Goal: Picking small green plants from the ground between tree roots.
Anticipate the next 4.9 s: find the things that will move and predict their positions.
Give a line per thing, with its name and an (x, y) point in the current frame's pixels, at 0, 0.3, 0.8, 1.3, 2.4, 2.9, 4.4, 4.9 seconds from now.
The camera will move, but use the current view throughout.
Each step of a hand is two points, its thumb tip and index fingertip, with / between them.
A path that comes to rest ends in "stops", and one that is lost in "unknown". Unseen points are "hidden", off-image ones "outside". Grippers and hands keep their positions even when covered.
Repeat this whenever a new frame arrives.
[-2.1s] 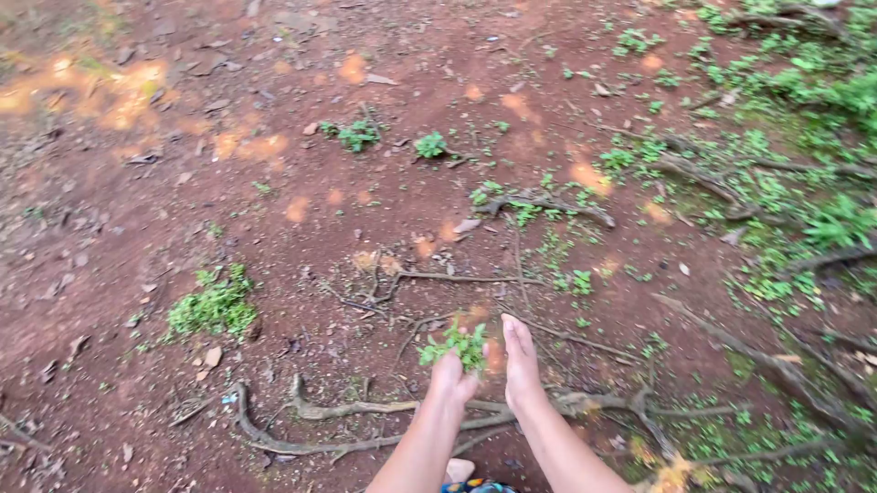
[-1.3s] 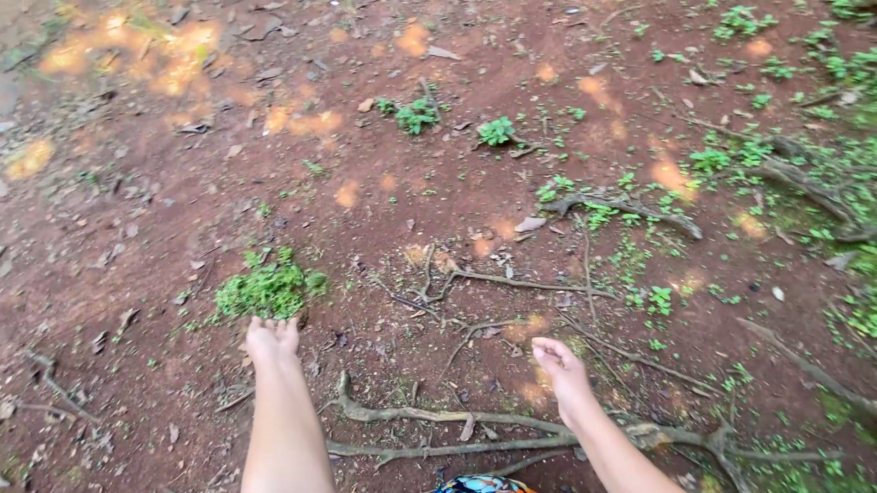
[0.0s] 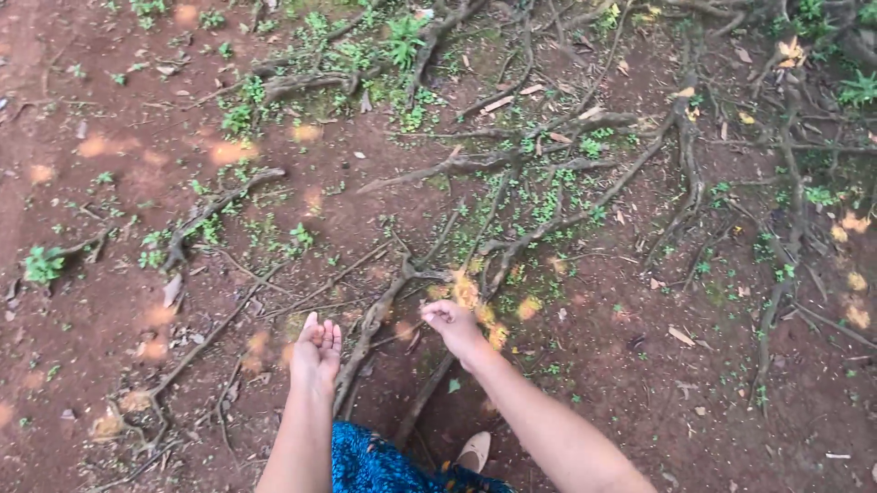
left hand: (317, 325)/(313, 312) (369, 310)/(363, 299) (402, 298)/(403, 291) (431, 293)/(428, 283) (503, 349)/(495, 339) (485, 367)/(480, 358) (465, 377)/(463, 374) (482, 387)/(474, 392)
right hand: (427, 317)/(422, 313) (494, 280)/(489, 275) (526, 266)/(520, 262) (532, 270)/(526, 269) (584, 309)/(578, 309) (536, 350)/(531, 348) (487, 370)/(487, 372) (486, 371)/(486, 376)

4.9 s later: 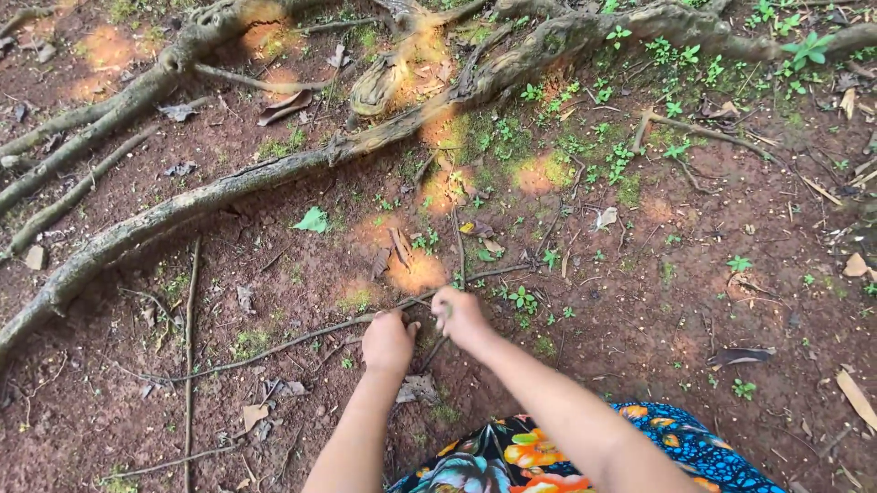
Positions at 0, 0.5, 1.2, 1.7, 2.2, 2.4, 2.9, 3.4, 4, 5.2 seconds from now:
small bunch of green seedlings: (445, 311) hidden hidden hidden (487, 278) (503, 279) (492, 282) (515, 285) (523, 272) (541, 280)
left hand: (416, 327)/(401, 326) (412, 309)/(405, 312) (450, 298)/(447, 281) (468, 280)/(464, 275) (462, 278)/(461, 279) (460, 275)/(457, 275) (464, 274)/(462, 276) (463, 279)/(466, 280) (467, 286)/(475, 286) (502, 322)/(498, 320)
right hand: (443, 309)/(437, 315) (479, 326)/(469, 328) (480, 325)/(466, 325) (485, 331)/(476, 327) (495, 285)/(490, 272) (502, 276)/(497, 278) (496, 279)/(490, 277) (517, 295)/(505, 282) (521, 273)/(509, 272) (535, 285)/(531, 284)

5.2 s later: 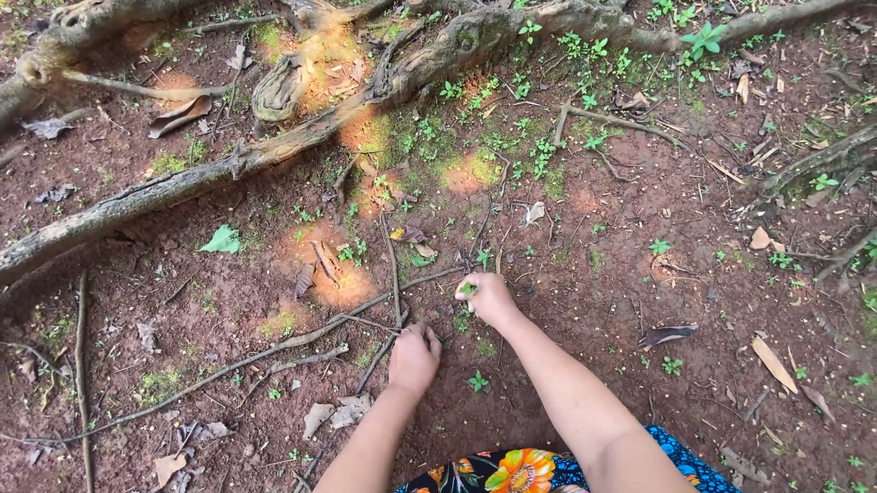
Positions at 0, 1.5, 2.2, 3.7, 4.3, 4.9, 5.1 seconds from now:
small bunch of green seedlings: (467, 290) (478, 305) (493, 299) (533, 256) (433, 260) (390, 310) (386, 326)
left hand: (432, 337)/(428, 335) (465, 376)/(455, 353) (453, 359)/(450, 357) (416, 329)/(430, 327) (404, 327)/(416, 326) (383, 313)/(389, 308) (379, 302)/(402, 292)
right hand: (462, 295)/(458, 295) (482, 310)/(467, 308) (503, 300)/(493, 299) (532, 260)/(525, 255) (439, 267)/(433, 256) (397, 313)/(383, 309) (386, 338)/(364, 302)

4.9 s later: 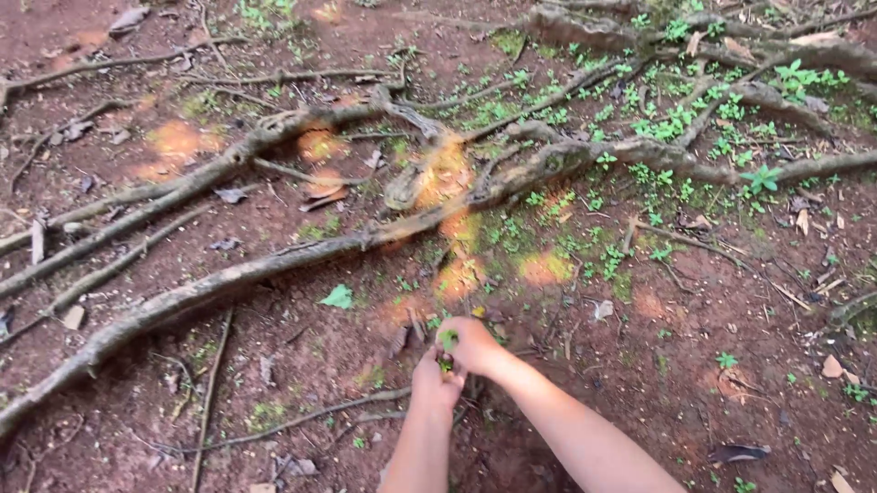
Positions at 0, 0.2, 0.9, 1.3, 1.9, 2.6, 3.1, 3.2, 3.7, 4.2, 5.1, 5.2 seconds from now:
small bunch of green seedlings: (448, 341) (443, 354) (395, 359) (380, 369) (381, 376) (388, 373) (392, 375) (391, 374) (395, 376) stops
left hand: (435, 347)/(441, 343) (435, 335)/(456, 329) (383, 333)/(389, 338) (369, 347)/(375, 347) (370, 353)/(376, 354) (378, 352)/(384, 353) (382, 353)/(388, 354) (382, 354)/(389, 354) (385, 354)/(390, 354) stops
right hand: (453, 344)/(442, 339) (447, 361)/(431, 329) (466, 305)/(456, 305) (423, 335)/(416, 323) (434, 306)/(423, 309) (432, 327)/(422, 329) (398, 289)/(395, 291) (398, 283)/(396, 287) (391, 293)/(391, 299) (388, 305)/(391, 310) (394, 288)/(391, 286) (391, 276)/(390, 280)

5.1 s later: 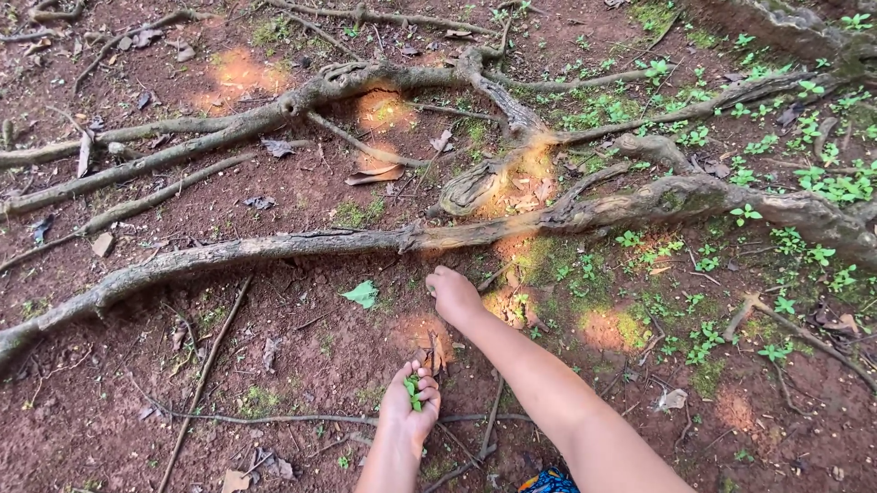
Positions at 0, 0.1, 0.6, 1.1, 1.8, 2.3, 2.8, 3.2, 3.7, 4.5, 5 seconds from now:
pinch of tiny green sprouts: hidden hidden hidden (461, 279) (501, 269) (504, 283) (506, 297) (500, 308) (521, 316) hidden hidden
small yellow fallen leaf: (507, 349) (507, 349) (507, 349) (507, 349) (507, 349) (507, 349) (507, 349) (507, 349) (507, 349) (478, 335) (472, 330)
left hand: (411, 363)/(416, 366) (411, 363)/(416, 365) (413, 360)/(417, 365) (406, 364)/(411, 367) (410, 364)/(414, 368) (416, 365)/(419, 369) (419, 366)/(422, 372) (419, 365)/(424, 369) (423, 363)/(427, 369) (432, 361)/(433, 369) (434, 365)/(436, 372)
right hand: (436, 293)/(433, 290) (435, 280)/(434, 283) (449, 302)/(445, 297) (453, 285)/(451, 288) (489, 268)/(495, 268) (476, 304)/(476, 302) (503, 298)/(503, 299) (500, 311)/(494, 306) (521, 321)/(511, 323) (522, 367)/(492, 356) (497, 362)/(497, 363)

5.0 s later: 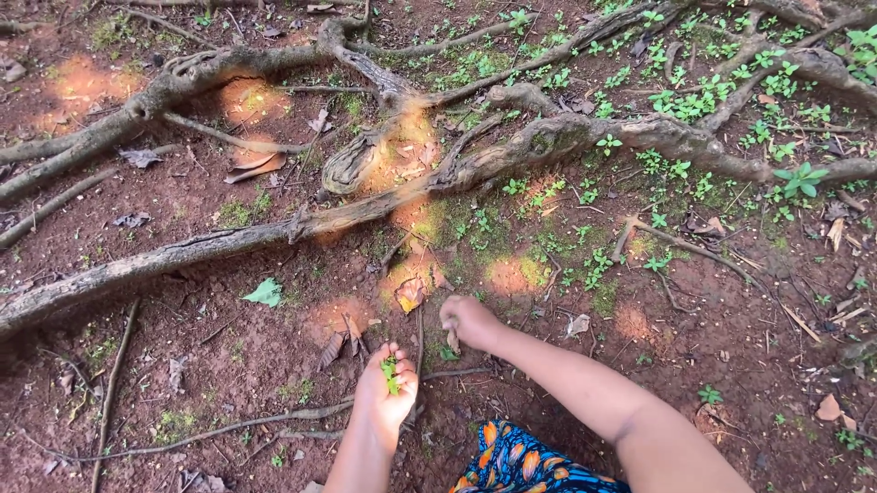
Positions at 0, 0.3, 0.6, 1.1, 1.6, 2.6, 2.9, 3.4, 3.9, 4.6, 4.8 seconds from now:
pinch of tiny green sprouts: hidden (474, 277) (464, 280) (481, 320) (484, 319) (487, 254) (502, 249) (507, 246) (496, 242) (489, 245) (477, 254)
left hand: (389, 345)/(392, 351) (390, 348)/(395, 351) (390, 348)/(395, 352) (394, 345)/(400, 350) (394, 344)/(401, 349) (398, 346)/(403, 352) stops
right hand: (450, 328)/(450, 329) (466, 281)/(459, 279) (458, 283)/(457, 284) (489, 324)/(481, 321) (497, 322)/(485, 319) (482, 260)/(478, 251) (497, 254)/(492, 250) (500, 252)/(491, 250) (492, 247)/(484, 244) (487, 247)/(480, 245) (482, 258)/(473, 255)

